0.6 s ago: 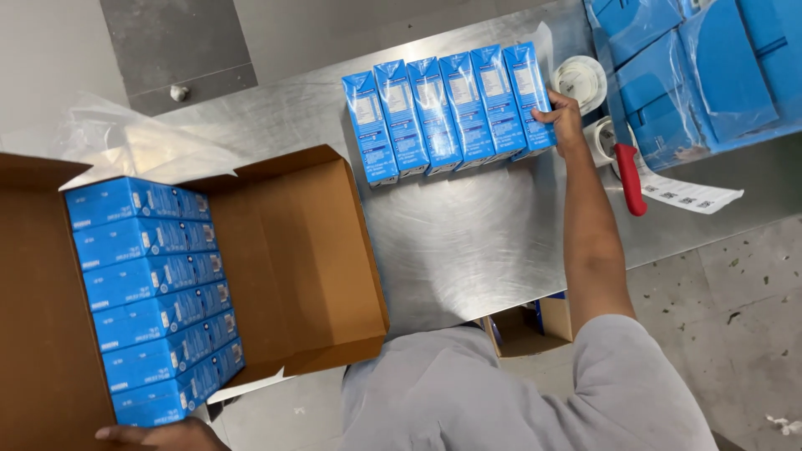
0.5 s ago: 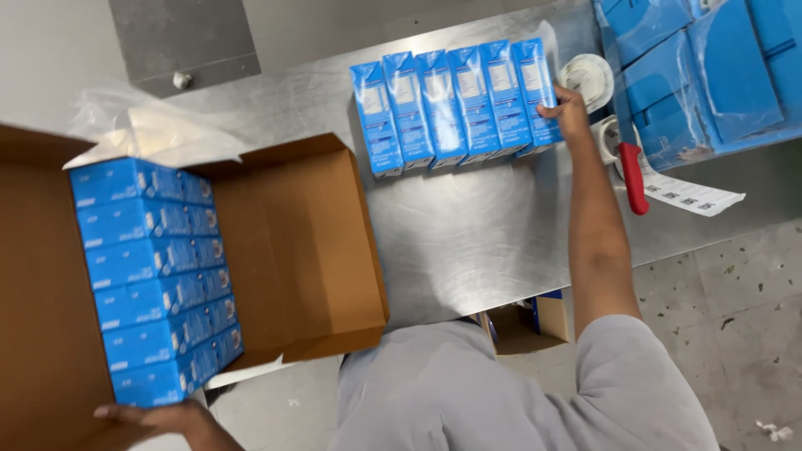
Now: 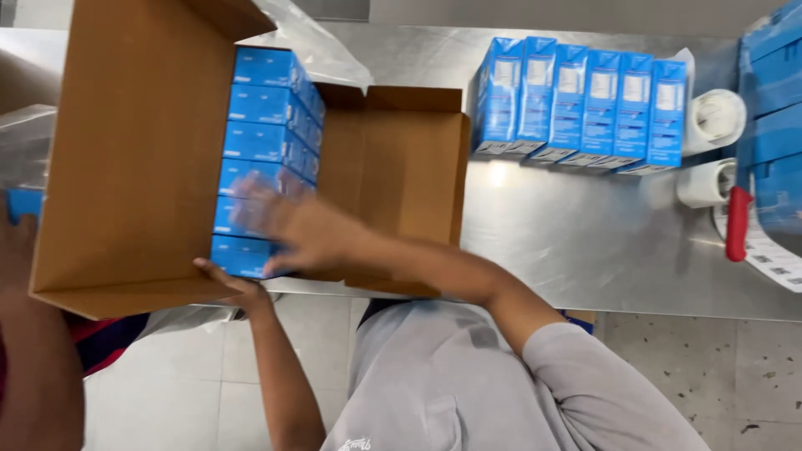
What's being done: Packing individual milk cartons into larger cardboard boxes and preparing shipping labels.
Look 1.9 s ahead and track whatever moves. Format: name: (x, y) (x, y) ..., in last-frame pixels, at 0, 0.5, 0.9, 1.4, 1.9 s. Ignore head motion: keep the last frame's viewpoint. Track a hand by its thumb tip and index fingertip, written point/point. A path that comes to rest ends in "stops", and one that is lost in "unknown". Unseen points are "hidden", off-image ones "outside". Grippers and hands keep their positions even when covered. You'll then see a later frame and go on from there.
blue milk carton: (243, 257) (284, 273) (241, 264) (271, 265) (314, 262)
left hand: (215, 268)/(194, 257) (185, 282)/(195, 248) (180, 277)/(190, 248) (207, 253)/(192, 242) (189, 263)/(176, 255)
right hand: (275, 263)/(250, 203) (300, 294)/(283, 255) (274, 278)/(240, 261) (301, 280)/(285, 262) (357, 275)/(352, 238)

